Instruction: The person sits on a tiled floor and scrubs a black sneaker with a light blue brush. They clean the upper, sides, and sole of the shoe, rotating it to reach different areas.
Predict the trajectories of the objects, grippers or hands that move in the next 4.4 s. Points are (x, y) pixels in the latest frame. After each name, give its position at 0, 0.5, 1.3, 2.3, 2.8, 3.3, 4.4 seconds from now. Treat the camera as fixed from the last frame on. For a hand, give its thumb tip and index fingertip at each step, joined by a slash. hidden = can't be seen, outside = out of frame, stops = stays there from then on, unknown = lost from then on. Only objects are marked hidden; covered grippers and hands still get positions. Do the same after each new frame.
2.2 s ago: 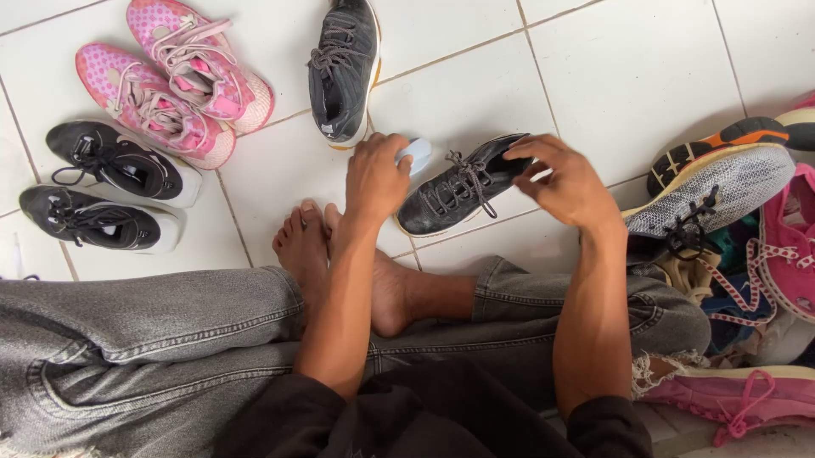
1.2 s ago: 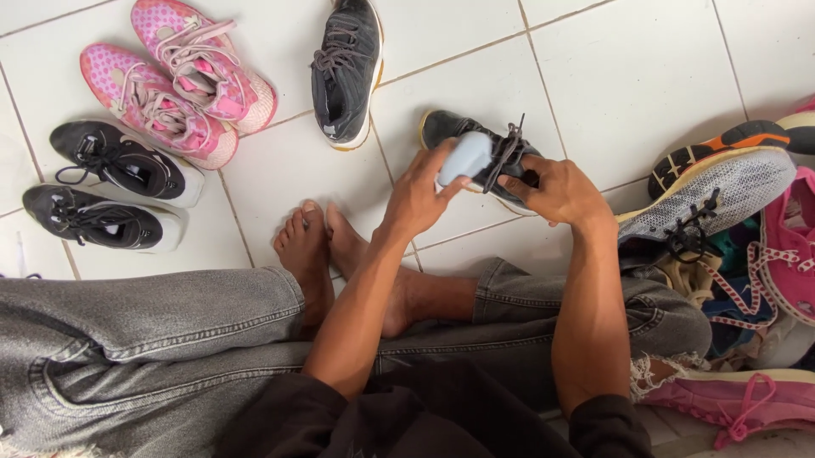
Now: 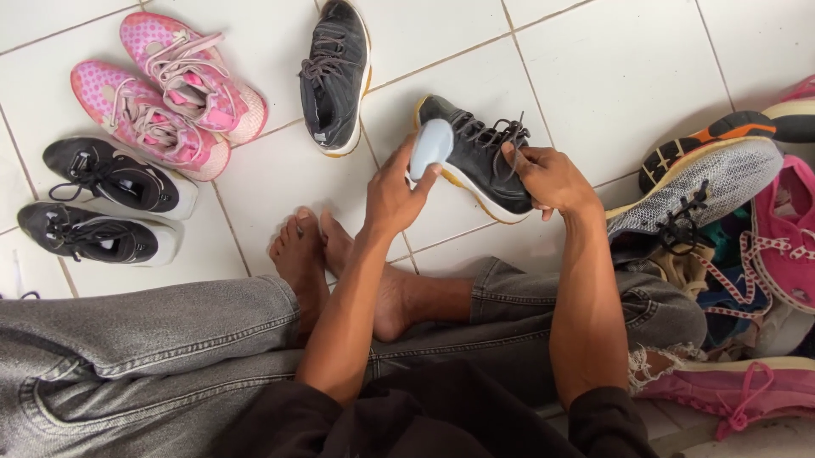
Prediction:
light blue scrub brush: (432, 149) (454, 161) (488, 192) (509, 202) (435, 148) (493, 189) (453, 175)
left hand: (436, 166)/(416, 135) (458, 184)/(443, 147) (466, 204)/(476, 171) (513, 220)/(509, 172) (446, 158)/(420, 132) (498, 208)/(486, 164) (462, 185)/(448, 145)
right hand: (513, 152)/(512, 181) (489, 178)/(506, 182) (534, 118)/(516, 165) (532, 117)/(515, 163) (527, 129)/(517, 171) (519, 133)/(522, 173) (498, 181)/(502, 167)

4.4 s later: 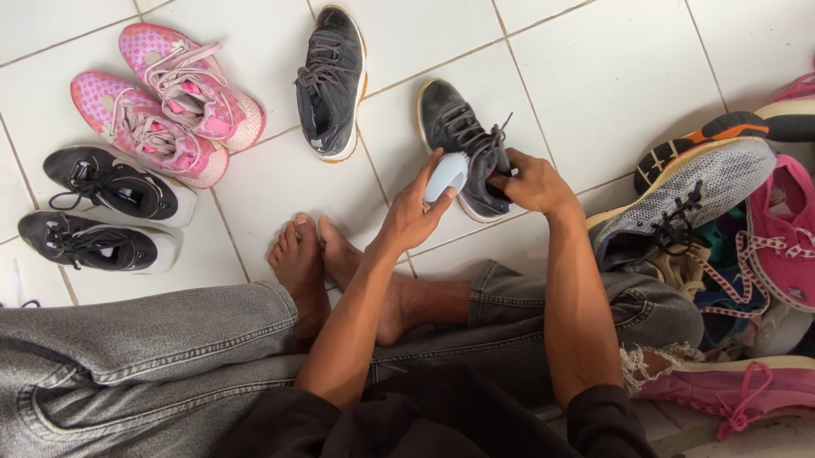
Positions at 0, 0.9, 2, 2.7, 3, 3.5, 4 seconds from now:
black sneaker with white and yellow sole: (467, 148) (476, 161) (504, 139) (512, 130) (508, 130) (494, 138) (552, 104)
light blue scrub brush: (447, 178) (475, 190) (480, 165) (476, 160) (471, 161) (448, 156) (434, 147)
left hand: (456, 189)/(442, 149) (485, 200)/(482, 160) (488, 185)/(469, 143) (487, 173)/(464, 137) (481, 175)/(469, 145) (452, 158)/(449, 137) (438, 151)/(421, 115)
right hand: (492, 183)/(497, 169) (492, 179)/(488, 151) (512, 135)/(502, 161) (511, 118)/(521, 138) (512, 110)/(522, 133) (526, 106)/(469, 125) (530, 122)/(509, 108)

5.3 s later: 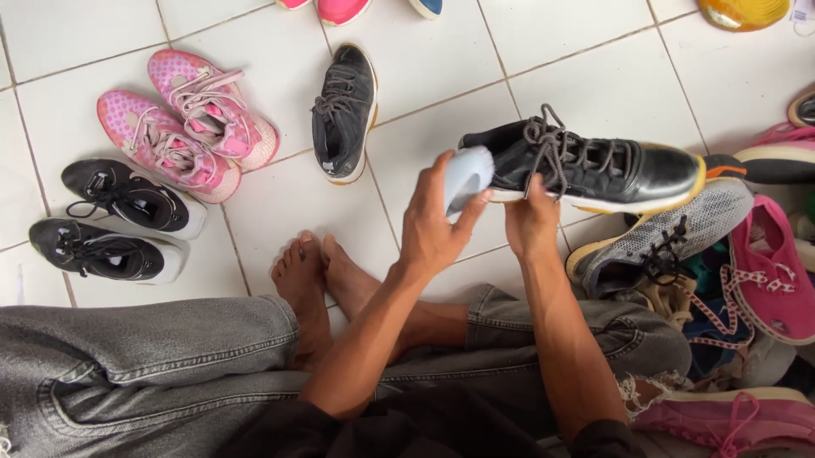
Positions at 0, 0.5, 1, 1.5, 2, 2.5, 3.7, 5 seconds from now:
black sneaker with white and yellow sole: (577, 165) (564, 162) (552, 163) (528, 165) (497, 166) (487, 159) (497, 172) (505, 194)
light blue scrub brush: (466, 178) (436, 169) (458, 177) (445, 174) (433, 181) (430, 190) (484, 202) (481, 196)
left hand: (490, 196)/(451, 151) (457, 177)/(415, 143) (480, 193)/(443, 150) (466, 186)/(429, 143) (452, 188)/(418, 158) (446, 193)/(418, 171) (507, 217)/(484, 168) (502, 210)/(478, 162)
right hand: (532, 173)/(530, 147) (573, 187)/(529, 130) (533, 187)/(517, 151) (490, 200)/(500, 173) (466, 195)/(486, 156) (531, 166)/(508, 145) (584, 155)/(513, 156) (553, 158)/(503, 167)

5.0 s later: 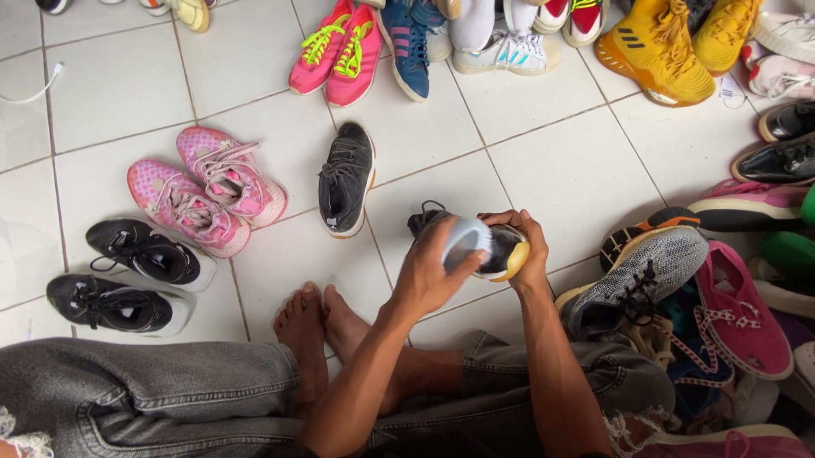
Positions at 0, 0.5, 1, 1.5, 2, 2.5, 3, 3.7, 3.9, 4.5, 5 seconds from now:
black sneaker with white and yellow sole: (489, 244) (489, 244) (481, 267) (492, 273) (451, 255) (448, 253) (487, 275) (483, 277) (481, 278) (473, 277) (473, 281)
light blue scrub brush: (466, 244) (465, 243) (446, 242) (463, 256) (500, 274) (511, 281) (459, 244) (455, 241) (452, 245) (425, 237) (433, 244)
left hand: (484, 255)/(462, 215) (482, 251)/(454, 219) (464, 242)/(441, 218) (490, 267)/(470, 232) (516, 294)/(506, 248) (527, 305)/(524, 252) (485, 256)/(463, 221) (475, 247)/(454, 220) (474, 251)/(456, 224) (443, 236)/(422, 222) (454, 240)/(432, 228)
right hand: (527, 212)/(485, 221) (518, 206)/(485, 211) (487, 229)/(468, 234) (488, 236)/(476, 240) (491, 238)/(479, 247) (480, 237)/(467, 250) (489, 232)/(473, 251) (479, 234)/(466, 257) (475, 241)/(467, 256) (474, 255)/(463, 255) (472, 256)/(462, 258)

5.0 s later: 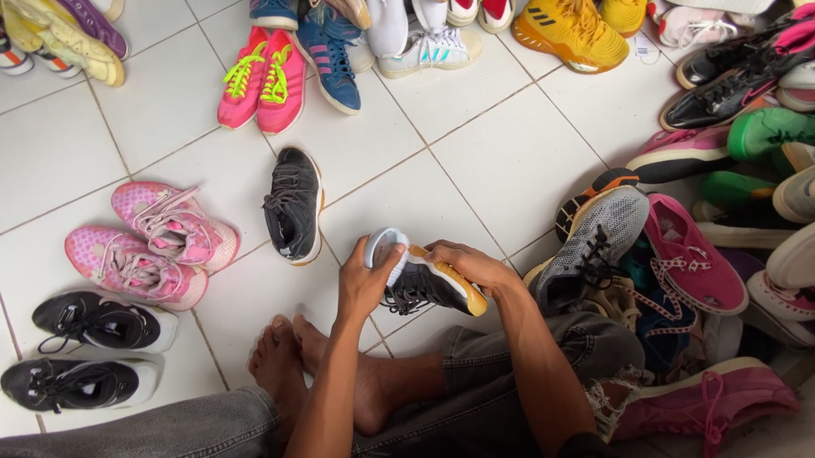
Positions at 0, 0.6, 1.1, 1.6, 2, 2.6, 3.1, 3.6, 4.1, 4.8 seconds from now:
black sneaker with white and yellow sole: (433, 281) (418, 266) (420, 227) (439, 209) (436, 209) (436, 205) (437, 209) (432, 214) (427, 219) (427, 220)
light blue scrub brush: (386, 253) (377, 240) (379, 233) (406, 240) (400, 240) (400, 240) (380, 242) (410, 240) (397, 235) (386, 239)
left hand: (404, 246)/(384, 238) (395, 234)/(368, 221) (395, 236)/(371, 211) (430, 242)/(393, 223) (421, 239)/(387, 226) (422, 241)/(386, 227) (395, 239)/(366, 230) (432, 248)/(397, 218) (417, 241)/(381, 212) (395, 232)/(376, 217)
right hand: (425, 258)/(420, 261) (430, 266)/(420, 226) (433, 247)/(441, 199) (442, 230)/(471, 208) (450, 224)/(470, 209) (450, 222)/(476, 209) (454, 215)/(485, 205) (442, 236)/(456, 200) (444, 241)/(455, 203) (460, 216)/(457, 208)

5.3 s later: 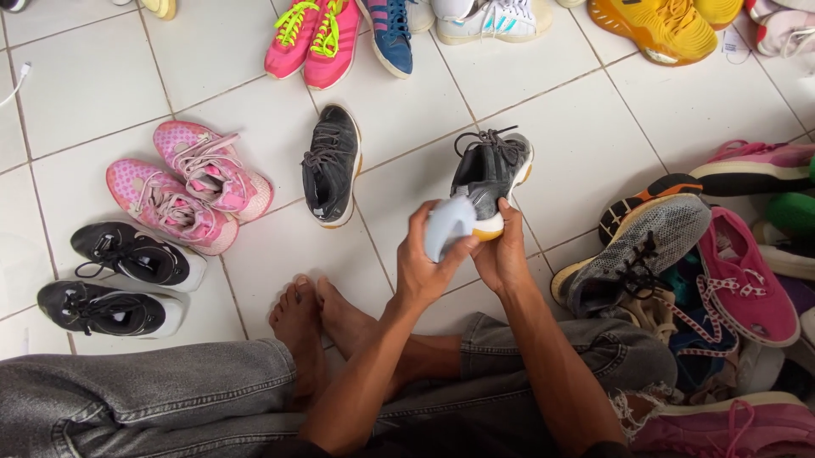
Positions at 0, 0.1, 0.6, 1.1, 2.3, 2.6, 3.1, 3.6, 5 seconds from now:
black sneaker with white and yellow sole: (492, 178) (497, 179) (502, 165) (518, 166) (557, 202) (553, 208) (534, 207) (533, 216) (506, 208)
light blue scrub brush: (450, 226) (436, 220) (471, 236) (444, 218) (434, 213) (430, 208) (477, 234) (451, 218) (451, 218)
left hand: (479, 242)/(438, 199) (458, 229)/(423, 201) (496, 247)/(461, 206) (468, 225)/(429, 192) (454, 223)/(422, 194) (451, 217)/(414, 184) (504, 255)/(474, 197) (472, 232)/(436, 187) (475, 230)/(440, 191)
right hand: (502, 199)/(473, 197) (498, 193)/(471, 192) (497, 209)/(502, 196) (502, 207)/(519, 186) (492, 229)/(498, 230) (482, 224)/(488, 219) (477, 253)/(478, 236) (463, 237)/(480, 206) (454, 238)/(464, 222)

